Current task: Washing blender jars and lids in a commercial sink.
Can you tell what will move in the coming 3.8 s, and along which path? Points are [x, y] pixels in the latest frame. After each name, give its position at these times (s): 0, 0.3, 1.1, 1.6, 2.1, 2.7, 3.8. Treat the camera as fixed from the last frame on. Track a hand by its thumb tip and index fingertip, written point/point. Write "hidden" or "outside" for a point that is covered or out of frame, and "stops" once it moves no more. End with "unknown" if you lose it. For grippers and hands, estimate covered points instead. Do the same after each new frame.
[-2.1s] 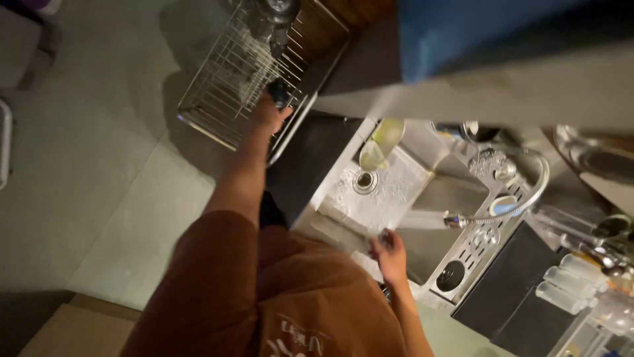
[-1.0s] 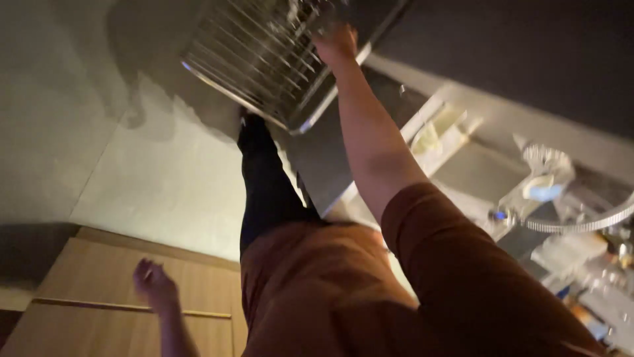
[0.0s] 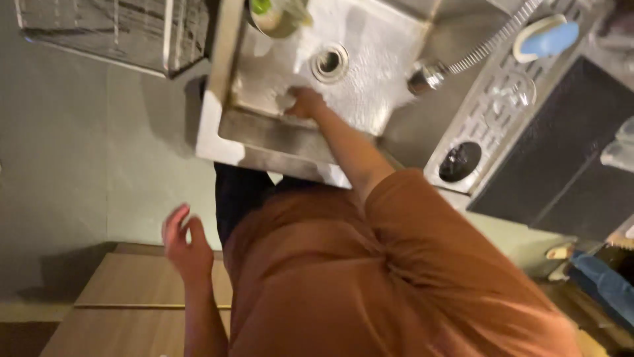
small clear plastic cup: [287, 100] [361, 120] [405, 89] [356, 89] [339, 103] [443, 94] [570, 86]
clear round lid: [510, 95] [510, 95] [510, 95] [510, 95] [510, 95] [510, 95] [522, 60]
left hand: [194, 217]/[187, 208] [312, 134]/[306, 117] [375, 90]/[371, 89] [366, 106]/[359, 85] [345, 104]/[340, 87] [366, 97]/[360, 109] [428, 68]/[423, 66]
right hand: [287, 114]/[293, 88] [351, 105]/[361, 80] [423, 82]/[415, 68] [365, 106]/[353, 89] [346, 124]/[340, 113] [439, 107]/[454, 92] [565, 89]/[581, 80]

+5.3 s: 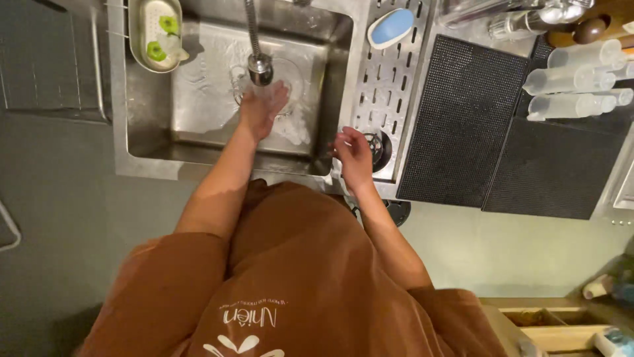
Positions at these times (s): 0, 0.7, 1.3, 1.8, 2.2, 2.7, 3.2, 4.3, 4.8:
clear round lid: [260, 87] [241, 114] [246, 101] [202, 54] [189, 48] [196, 35] [203, 46] [170, 24] [173, 23]
brown scrubbing cloth: hidden hidden hidden outside [230, 57] [240, 54] [243, 37] [251, 64] [264, 47]
left hand: [268, 90]/[272, 80] [249, 101]/[262, 96] [255, 82]/[262, 66] [193, 33]/[218, 25] [179, 24]/[213, 12] [194, 25]/[218, 12] [207, 36]/[222, 24] [193, 36]/[180, 16] [187, 31]/[188, 14]
right hand: [342, 141]/[348, 128] outside outside outside [213, 60]/[203, 40] [224, 71]/[214, 64] [223, 52]/[220, 46] [239, 52]/[244, 57] [234, 52]/[250, 30]

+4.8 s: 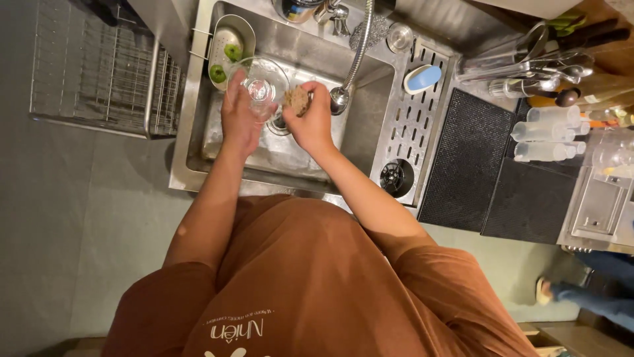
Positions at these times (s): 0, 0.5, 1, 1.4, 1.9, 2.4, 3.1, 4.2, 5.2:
clear round lid: [259, 88] [267, 93] [259, 95] [266, 80] [269, 106] [252, 107] [307, 141] [337, 130] [297, 138]
brown scrubbing cloth: [296, 99] [287, 88] [279, 76] [283, 97] [290, 123] [333, 23] outside outside hidden
left hand: [244, 89]/[241, 74] [241, 91]/[261, 82] [246, 91]/[250, 77] [262, 89]/[244, 72] [254, 100]/[255, 92] [231, 103]/[232, 90] [305, 141]/[298, 127] [339, 130]/[341, 124] [297, 115]/[308, 121]
right hand: [286, 107]/[301, 90] [260, 115]/[249, 96] [281, 78]/[286, 65] [282, 98]/[283, 97] [290, 112]/[282, 104] outside [353, 121]/[348, 119] [345, 150]/[344, 139] [297, 152]/[297, 142]

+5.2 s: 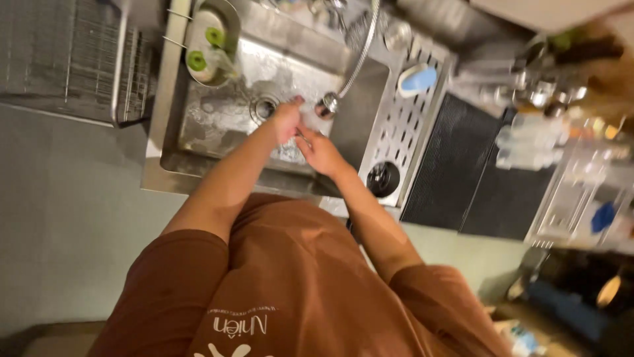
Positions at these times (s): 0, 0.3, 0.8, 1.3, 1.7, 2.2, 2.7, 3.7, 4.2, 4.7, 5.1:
clear round lid: [302, 121] [298, 112] [290, 121] [276, 117] [271, 105] [278, 113] [269, 116] [383, 131] [365, 133] stops
chrome faucet handle: hidden hidden hidden hidden hidden hidden hidden [268, 11] outside hidden hidden
left hand: [302, 96]/[312, 103] [291, 86]/[303, 88] [301, 113]/[298, 93] [286, 108]/[281, 88] [272, 88]/[273, 78] [284, 92]/[291, 86] [281, 93]/[283, 93] [259, 17]/[261, 24] [245, 2]/[248, 1] [291, 188]/[286, 178] [396, 222]/[406, 215]
right hand: [303, 136]/[303, 126] [301, 103]/[307, 84] [319, 106]/[317, 105] [308, 108]/[302, 108] [297, 109]/[289, 98] [312, 127]/[314, 93] [306, 111]/[297, 105] [405, 138]/[400, 136] [406, 174]/[410, 175] [362, 276]/[356, 284] [362, 236]/[357, 239]

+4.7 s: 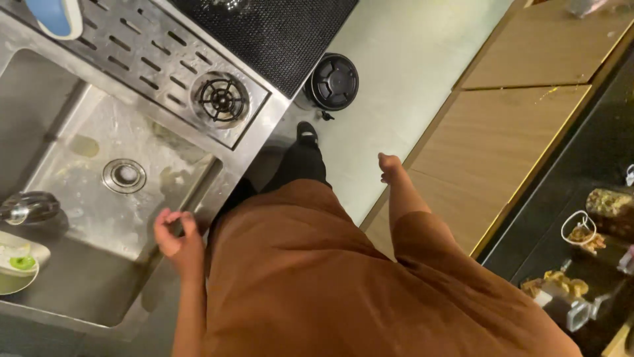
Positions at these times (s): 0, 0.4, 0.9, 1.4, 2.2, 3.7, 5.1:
black insulated drink dispenser: [331, 85] [331, 85] [331, 85] [344, 87] [359, 89] outside outside
black dispenser lid with metal underside: [335, 81] [335, 81] [335, 81] [345, 86] [358, 91] hidden outside
left hand: [182, 212]/[168, 208] [346, 99]/[350, 82] [345, 67]/[336, 49] [348, 69]/[336, 53] [350, 68]/[343, 49] outside outside
right hand: [377, 151]/[380, 159] [359, 100]/[358, 103] [354, 74]/[356, 76] [339, 68]/[340, 63] [348, 121]/[348, 119] unknown

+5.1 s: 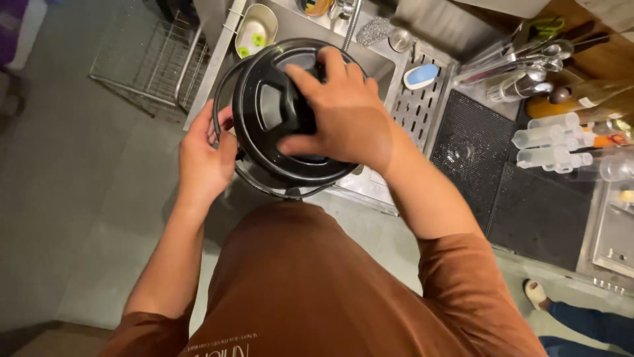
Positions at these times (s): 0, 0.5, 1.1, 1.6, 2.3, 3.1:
black insulated drink dispenser: [295, 124] [294, 127] [299, 116] [291, 122] [351, 139] [353, 127]
black dispenser lid with metal underside: [300, 111] [308, 99] [440, 134] [421, 132] stops
left hand: [227, 129]/[214, 98] [227, 143]/[224, 103] [235, 138]/[219, 96] [230, 146]/[219, 99] [287, 174]/[274, 138] [289, 161]/[279, 123]
right hand: [292, 147]/[293, 66] [358, 135]/[299, 87] [464, 140]/[447, 119] [430, 159]/[417, 145] [397, 182]/[390, 152] [378, 176]/[399, 143]

